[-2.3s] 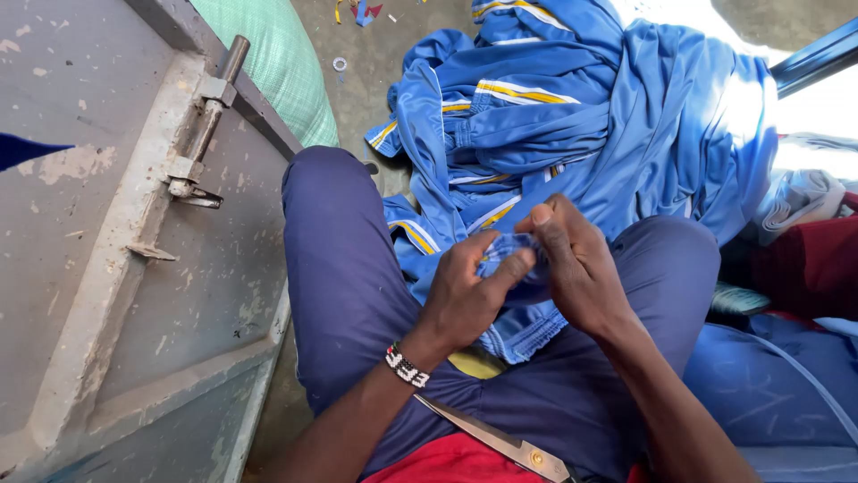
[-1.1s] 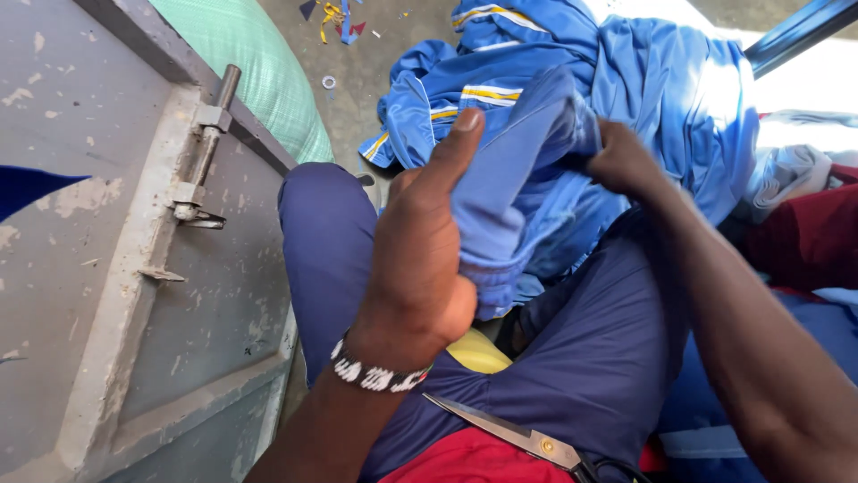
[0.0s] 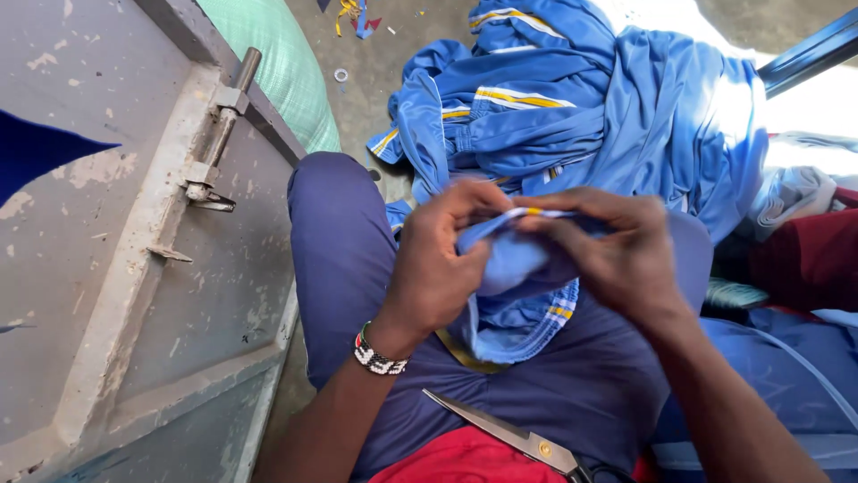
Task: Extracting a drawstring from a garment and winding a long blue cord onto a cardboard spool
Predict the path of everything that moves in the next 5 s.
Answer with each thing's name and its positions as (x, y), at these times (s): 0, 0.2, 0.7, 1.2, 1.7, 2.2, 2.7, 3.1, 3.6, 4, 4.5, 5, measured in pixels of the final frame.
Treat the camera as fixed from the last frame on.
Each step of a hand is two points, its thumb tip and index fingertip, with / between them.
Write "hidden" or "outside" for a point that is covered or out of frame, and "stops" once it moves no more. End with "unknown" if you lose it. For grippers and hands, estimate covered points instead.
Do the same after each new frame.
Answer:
blue track pants with yellow and white stripes: (520, 275) (522, 248) (525, 284) (530, 307) (536, 285) (558, 268) (540, 244) (532, 230) (549, 266) (528, 252) (529, 279) (505, 295)
curved metal threading needle: hidden hidden hidden hidden hidden hidden hidden hidden hidden hidden (498, 237) (552, 224)
left hand: (480, 244)/(506, 207) (436, 233)/(452, 218) (504, 278)/(528, 231) (529, 270)/(522, 289) (522, 233)/(524, 253) (516, 241)/(451, 281) (464, 260)/(444, 311) (494, 182)/(481, 232) (555, 207)/(555, 197) (472, 242)/(496, 220) (516, 216)/(515, 220) (478, 215)/(490, 260)
right hand: (528, 221)/(522, 203) (615, 193)/(626, 207) (535, 245)/(541, 224) (547, 239)/(560, 248) (606, 238)/(614, 269) (696, 161)/(683, 176) (664, 161)/(672, 151) (604, 286)/(615, 83) (535, 216)/(529, 173) (589, 194)/(614, 202) (556, 238)/(540, 228) (535, 250)/(510, 247)

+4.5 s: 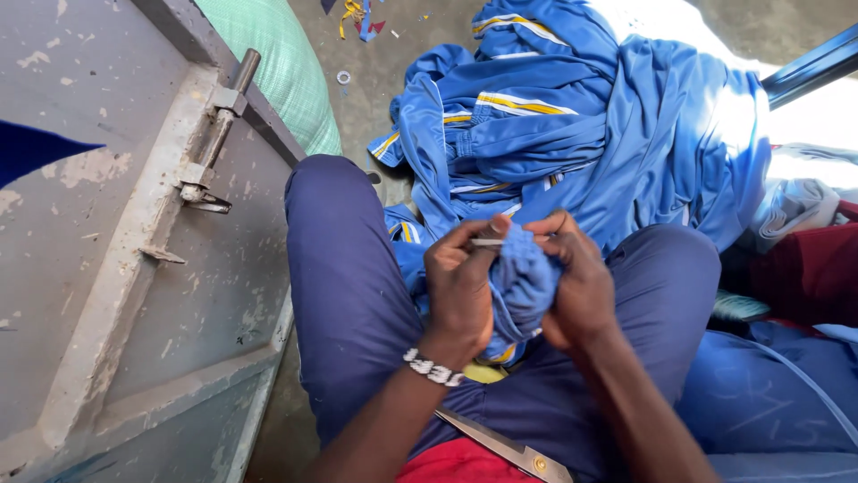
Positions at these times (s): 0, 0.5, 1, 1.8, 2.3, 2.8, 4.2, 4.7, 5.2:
blue track pants with yellow and white stripes: (520, 284) (496, 299) (520, 277) (359, 242) (555, 274) (573, 262) (525, 207) (562, 270) (728, 293)
curved metal threading needle: (489, 241) (544, 229) (605, 216) (648, 198) (680, 185) (746, 182) hidden hidden hidden
left hand: (507, 221)/(507, 225) (469, 220)/(481, 265) (524, 262)/(519, 272) (265, 167)/(260, 177) (496, 261)/(516, 214) (485, 280)/(496, 254) (317, 156)/(308, 155) (335, 169)/(291, 165) (735, 194)/(712, 240)
right hand: (548, 243)/(532, 232) (527, 255)/(502, 252) (593, 210)/(559, 218) (816, 251)/(816, 263) (612, 233)/(669, 236) (657, 220)/(716, 229) (759, 259)/(784, 237) unknown

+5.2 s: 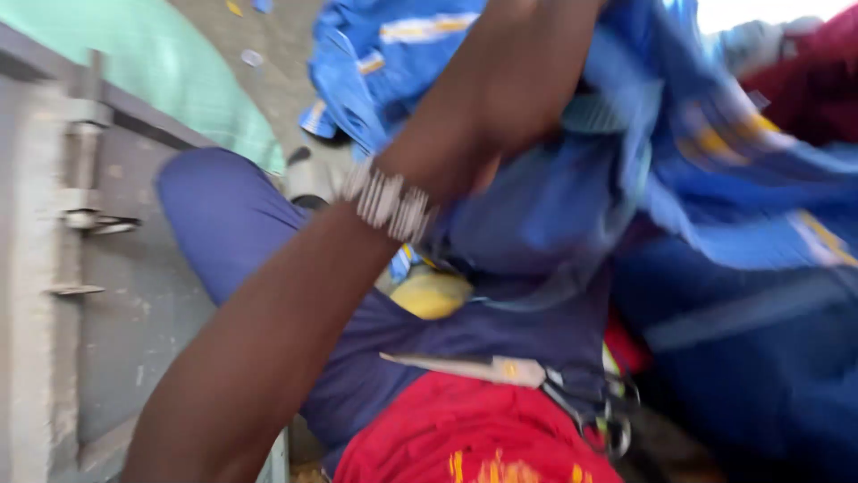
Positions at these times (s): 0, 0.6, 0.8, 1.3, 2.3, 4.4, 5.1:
blue track pants with yellow and white stripes: (670, 148) (571, 172) (571, 172) (571, 172) (571, 172) hidden hidden
large black-handled scissors: (509, 369) (520, 366) (556, 369) (568, 373) (507, 377) (522, 389) (522, 389)
long light blue cord: hidden (541, 198) (518, 212) (448, 277) (320, 290) outside (655, 316)
left hand: (582, 22)/(572, 84) (520, 262)/(513, 263) (471, 272)/(478, 266) (436, 289)/(437, 305) (344, 269)/(363, 276) unknown
right hand: (819, 211)/(833, 190) (613, 420)/(609, 405) (628, 443)/(650, 387) (645, 451)/(655, 391) (612, 420)/(584, 366) outside unknown

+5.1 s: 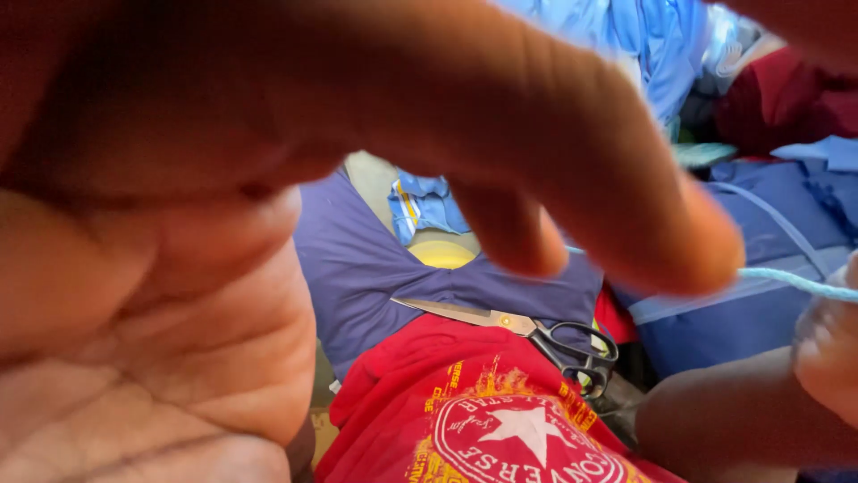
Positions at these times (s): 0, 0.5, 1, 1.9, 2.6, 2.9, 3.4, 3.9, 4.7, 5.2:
long light blue cord: (630, 258) (539, 224) (514, 93) (549, 147) (483, 162) (443, 183) (442, 189) (449, 189) (447, 182) (449, 181)
curved metal threading needle: hidden hidden (527, 96) hidden (489, 184) hidden hidden hidden (440, 241) hidden

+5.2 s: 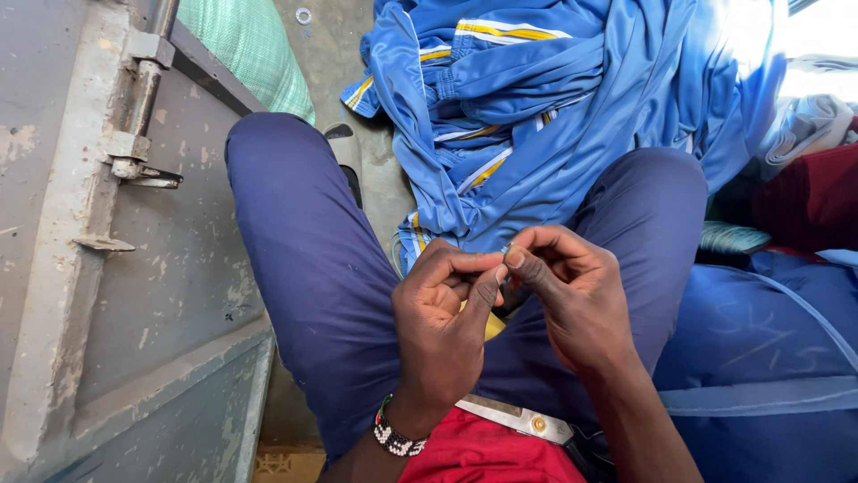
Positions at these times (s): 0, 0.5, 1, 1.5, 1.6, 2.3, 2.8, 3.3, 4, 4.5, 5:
blue track pants with yellow and white stripes: (406, 107) (406, 107) (406, 107) (406, 107) (409, 95) (532, 49) (461, 142) (460, 171) (490, 285) (561, 258) (578, 255)
long light blue cord: (507, 252) (508, 262) (582, 220) hidden hidden hidden (625, 199) hidden hidden hidden hidden
curved metal threading needle: hidden hidden hidden (505, 169) (520, 144) (613, 114) (723, 77) (529, 110) (585, 142) (669, 93) (788, 24)
left hand: (503, 268)/(503, 263) (516, 269)/(495, 250) (486, 246)/(492, 235) (472, 111)/(462, 103) (443, 117)/(433, 110) (533, 20)/outside (410, 84)/(412, 96) (406, 197)/(385, 148) (508, 303)/(510, 205) (472, 269)/(481, 192) (557, 259)/(565, 197)
right hand: (508, 254)/(509, 257) (517, 253)/(512, 265) (697, 193)/(700, 181) (553, 140)/(551, 188) (572, 128)/(569, 177) (534, 148)/(562, 152) (675, 86)/(688, 131) (482, 229)/(528, 178) (538, 263)/(557, 154) (690, 119)/(715, 154) (743, 116)/(768, 161)

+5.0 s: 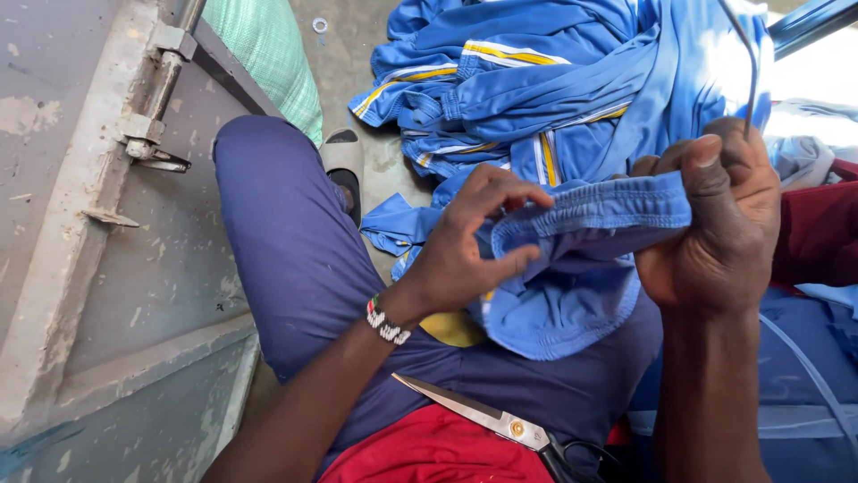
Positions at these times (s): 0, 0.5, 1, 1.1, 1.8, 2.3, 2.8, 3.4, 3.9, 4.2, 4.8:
blue track pants with yellow and white stripes: (563, 262) (541, 240) (515, 292) (514, 290) (489, 279) (485, 295) (497, 284) (507, 264) (501, 251) (509, 263) (426, 219)
long light blue cord: hidden hidden hidden hidden (581, 274) hidden hidden hidden hidden hidden (357, 255)
curved metal threading needle: (748, 60) (676, 68) (618, 74) (634, 79) (567, 230) (530, 243) hidden hidden hidden hidden hidden
left hand: (541, 260)/(552, 203) (418, 219)/(465, 158) (539, 273)/(577, 207) (528, 271)/(577, 226) (504, 278)/(538, 205) (503, 260)/(551, 222) (503, 269)/(525, 216) (507, 235)/(500, 220) (438, 229)/(461, 212) (494, 237)/(501, 226) (384, 131)/(342, 192)
right hand: (709, 137)/(732, 180) (715, 135)/(745, 182) (579, 150)/(650, 171) (585, 157)/(655, 172) (603, 219)/(663, 272) (535, 244)/(566, 240) (511, 246)/(513, 213) (536, 215)/(543, 218) (552, 207)/(562, 201) (550, 218)/(555, 220) (833, 251)/(800, 236)

